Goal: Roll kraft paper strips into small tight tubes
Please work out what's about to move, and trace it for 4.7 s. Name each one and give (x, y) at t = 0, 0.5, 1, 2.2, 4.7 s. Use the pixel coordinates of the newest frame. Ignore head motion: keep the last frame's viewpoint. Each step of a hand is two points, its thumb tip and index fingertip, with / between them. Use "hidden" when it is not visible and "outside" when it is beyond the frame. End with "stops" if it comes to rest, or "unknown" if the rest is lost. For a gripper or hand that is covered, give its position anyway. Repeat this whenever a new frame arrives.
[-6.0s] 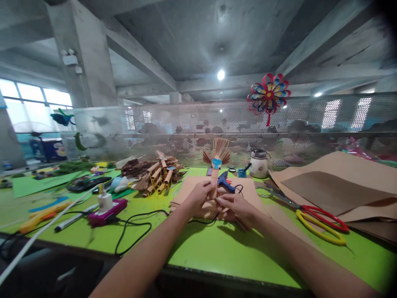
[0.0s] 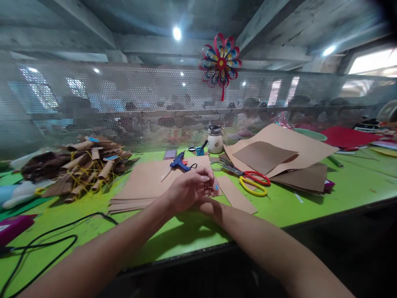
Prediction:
large light kraft paper sheet: (295, 146) (295, 146) (295, 146) (295, 146) (283, 141)
left hand: (207, 181)/(212, 180) (197, 180)/(199, 174) (213, 211)/(215, 208) (186, 191)/(187, 192) (194, 198)/(197, 198)

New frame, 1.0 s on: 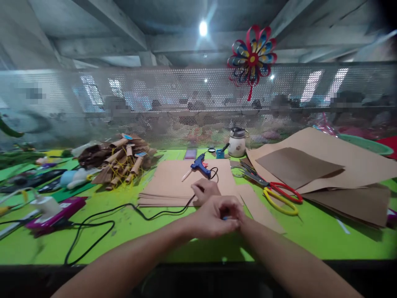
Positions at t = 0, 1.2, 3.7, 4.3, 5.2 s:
large light kraft paper sheet: (335, 152) (335, 152) (327, 153) (304, 148) (313, 158)
left hand: (239, 229)/(241, 225) (207, 196)/(207, 196) (215, 205)/(217, 204) stops
right hand: (193, 185)/(193, 188) (224, 203)/(221, 196) (332, 172)/(330, 175) (322, 149)/(310, 149) outside

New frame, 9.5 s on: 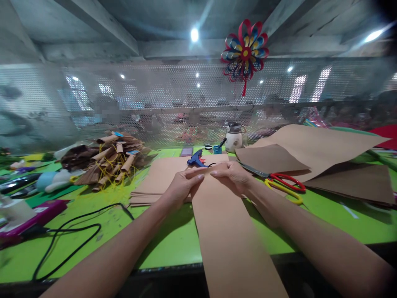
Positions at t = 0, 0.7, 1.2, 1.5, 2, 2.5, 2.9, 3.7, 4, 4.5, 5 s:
long kraft paper strip: (228, 232) (229, 231) (231, 235) (237, 236) (241, 236) (244, 236) (246, 236) (248, 235) (248, 234) stops
left hand: (207, 177)/(207, 169) (206, 178)/(209, 170) (203, 171)/(209, 173) (209, 178)/(214, 184) (212, 180)/(210, 193) (215, 186)/(215, 192) (214, 186)/(213, 194) (217, 187)/(215, 193) (216, 186)/(216, 192) (216, 184)/(218, 189) (216, 185)/(218, 192)
right hand: (214, 175)/(215, 171) (217, 173)/(215, 167) (217, 178)/(216, 173) (218, 179)/(216, 173) (221, 180)/(218, 175) (219, 184)/(216, 181) (222, 175)/(214, 173) (220, 184)/(214, 181) (219, 182)/(215, 182) (222, 179)/(219, 176) (222, 179)/(216, 176)

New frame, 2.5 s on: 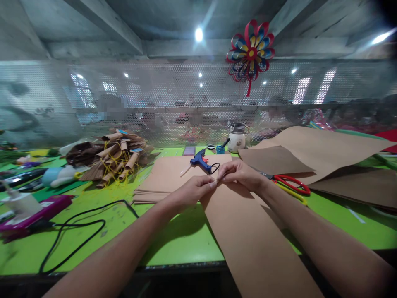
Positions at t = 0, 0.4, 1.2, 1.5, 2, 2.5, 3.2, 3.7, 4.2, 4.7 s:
long kraft paper strip: (249, 236) (251, 236) (253, 235) (254, 234) (253, 232) (253, 232) (252, 228) stops
right hand: (223, 183)/(220, 180) (227, 174)/(219, 173) (225, 183)/(219, 181) (224, 181)/(220, 181) (227, 178)/(224, 176) (226, 179)/(221, 175) (232, 174)/(221, 170) (221, 178)/(223, 180) (219, 178)/(224, 181) (224, 176)/(226, 178)

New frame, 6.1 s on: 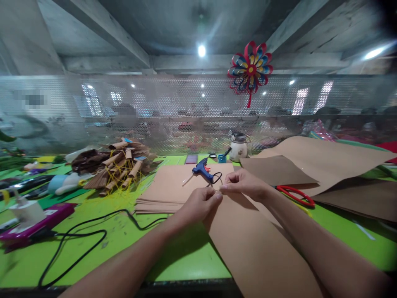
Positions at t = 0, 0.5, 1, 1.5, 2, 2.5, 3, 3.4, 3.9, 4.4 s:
long kraft paper strip: (256, 244) (255, 245) (254, 243) (248, 233) (243, 223) (236, 220) (242, 220) (243, 222) (251, 227) (250, 226)
left hand: (224, 196)/(217, 206) (224, 195)/(225, 202) (224, 194)/(222, 202) (221, 192)/(221, 201) (220, 190)/(218, 203) (219, 190)/(216, 204) (216, 189)/(211, 203) (217, 190)/(212, 202) (219, 188)/(219, 200) (211, 182)/(217, 192)
right hand: (222, 189)/(228, 191) (226, 183)/(234, 191) (222, 187)/(224, 191) (221, 186)/(224, 191) (220, 186)/(224, 191) (220, 185)/(227, 190) (224, 180)/(230, 185) (225, 179)/(232, 184) (227, 177)/(232, 181) (227, 177)/(230, 180)

